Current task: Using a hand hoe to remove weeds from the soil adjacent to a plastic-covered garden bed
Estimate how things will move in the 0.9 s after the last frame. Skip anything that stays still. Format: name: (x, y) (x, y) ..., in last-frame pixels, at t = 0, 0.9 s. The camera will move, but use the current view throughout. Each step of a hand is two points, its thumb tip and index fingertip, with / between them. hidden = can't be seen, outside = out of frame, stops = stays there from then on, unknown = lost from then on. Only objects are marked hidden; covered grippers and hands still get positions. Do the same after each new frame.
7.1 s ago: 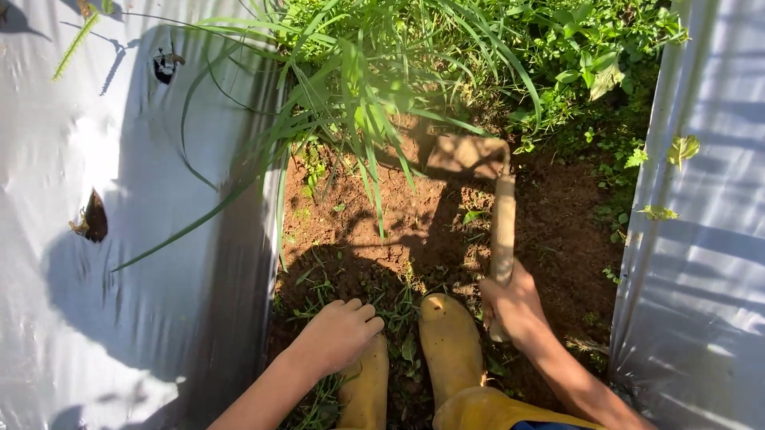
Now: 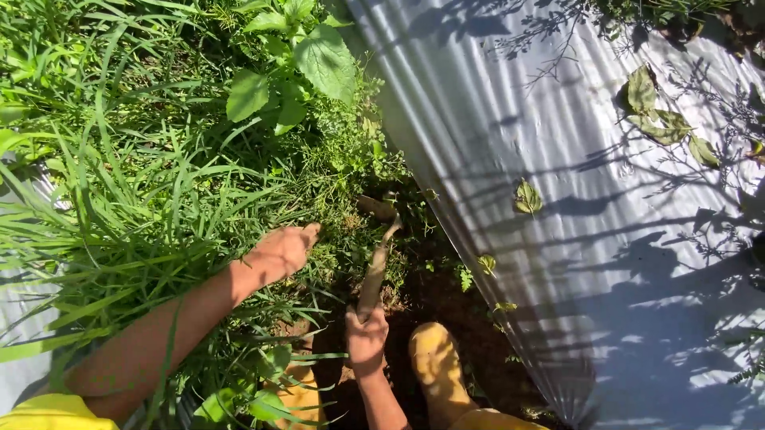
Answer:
hand hoe with wooden handle: (380, 254) (412, 227)
left hand: (295, 264)/(321, 240) (297, 254)/(295, 264)
right hand: (368, 320)/(377, 281) (367, 270)/(376, 272)

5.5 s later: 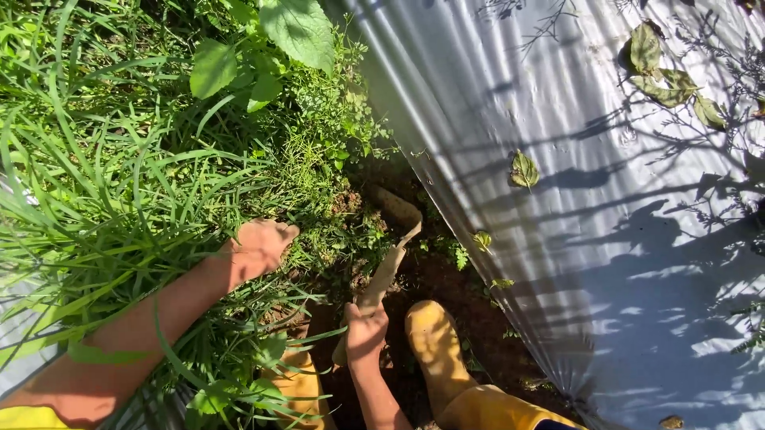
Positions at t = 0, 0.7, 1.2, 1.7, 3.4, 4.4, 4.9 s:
hand hoe with wooden handle: (393, 257) (434, 266) (410, 260) (390, 270) (394, 269) (401, 262) (395, 272)
left hand: (260, 220)/(267, 223) (269, 218)/(280, 222) (276, 229)/(276, 228) (267, 225)/(271, 225) (271, 228)/(281, 229) (276, 224)/(288, 232) (280, 238)/(296, 230)
right hand: (352, 304)/(356, 307) (369, 300)/(364, 323) (342, 313)/(347, 318) (357, 314)/(363, 318) (363, 313)/(370, 320) (370, 305)/(374, 305) (357, 319)/(366, 328)

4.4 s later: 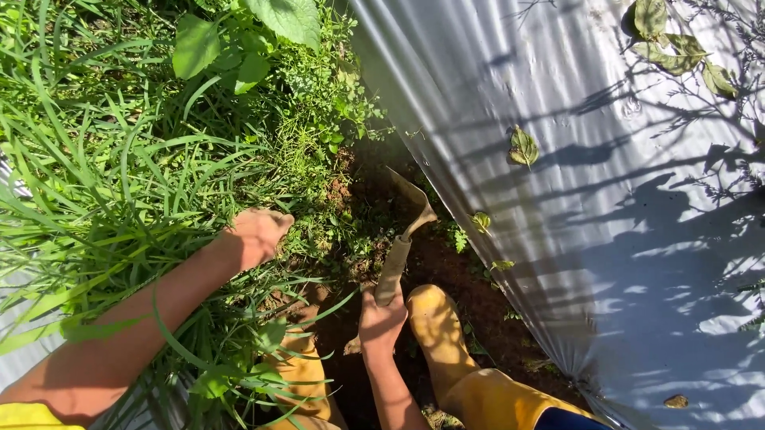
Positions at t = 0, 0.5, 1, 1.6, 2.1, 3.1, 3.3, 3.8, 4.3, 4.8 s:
hand hoe with wooden handle: (400, 245) (394, 255) (458, 250) (507, 257) (506, 256) (504, 258) (496, 261) (492, 256) stops
left hand: (273, 209)/(285, 217) (277, 222)/(293, 215) (383, 233)/(402, 217) (364, 211)/(386, 212) (350, 215)/(367, 219) (325, 221)/(333, 231) (347, 218)/(356, 224) (386, 213)/(386, 226) (388, 244)/(376, 245) (378, 212)/(379, 215)
right hand: (370, 289)/(375, 289) (357, 302)/(366, 311) (404, 274)/(417, 281) (427, 258)/(434, 260) (427, 256)/(434, 260) (421, 251)/(426, 258) stops

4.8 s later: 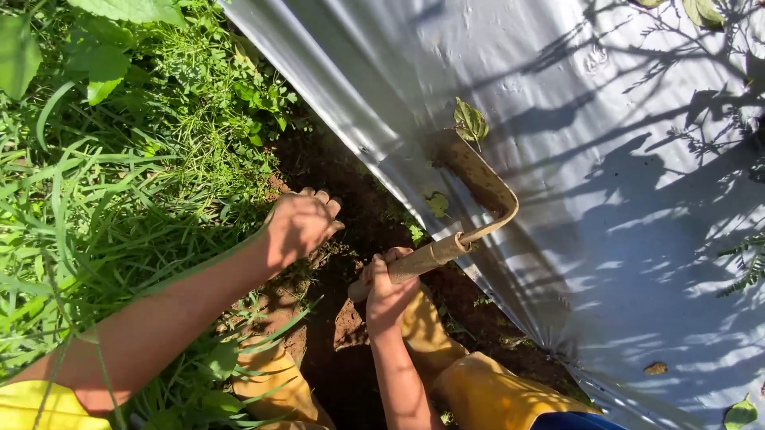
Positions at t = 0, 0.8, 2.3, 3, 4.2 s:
hand hoe with wooden handle: (454, 245) (453, 246) (443, 241) (375, 257) (373, 245)
brown clod of soil: hidden hidden hidden (309, 221) (287, 199)
left hand: (330, 205)/(332, 208) (274, 242)/(301, 232) (351, 230)/(335, 230) (294, 210)/(300, 220) (284, 207)/(273, 205)
right hand: (377, 250)/(382, 255) (378, 248)/(386, 257) (375, 269)/(385, 269) (341, 310)/(346, 310) (325, 302)/(325, 302)

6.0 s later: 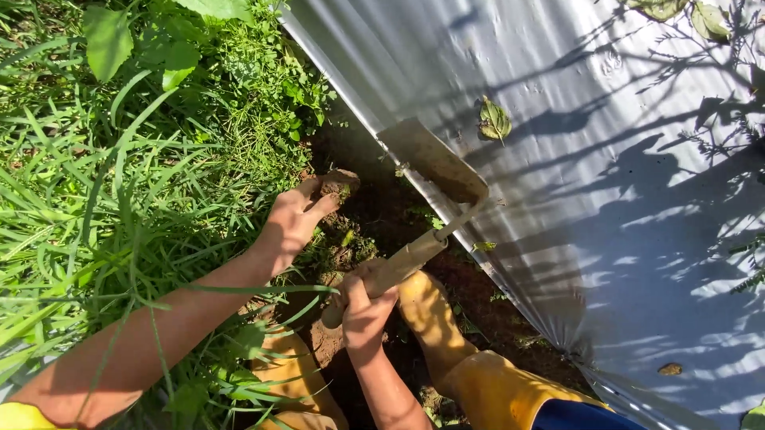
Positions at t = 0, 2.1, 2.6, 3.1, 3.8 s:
hand hoe with wooden handle: (433, 241) (393, 199) (363, 166) (343, 158) (342, 135)
brown clod of soil: (339, 184) (337, 220) hidden hidden hidden
left hand: (333, 202)/(332, 187) (279, 142)/(273, 122) (241, 170)/(255, 157) (211, 168)/(251, 137) (261, 154)/(269, 151)
right hand: (342, 281)/(349, 289) (335, 251)/(343, 263) (318, 208)/(326, 219) (298, 209)/(307, 229) (296, 202)/(311, 213)

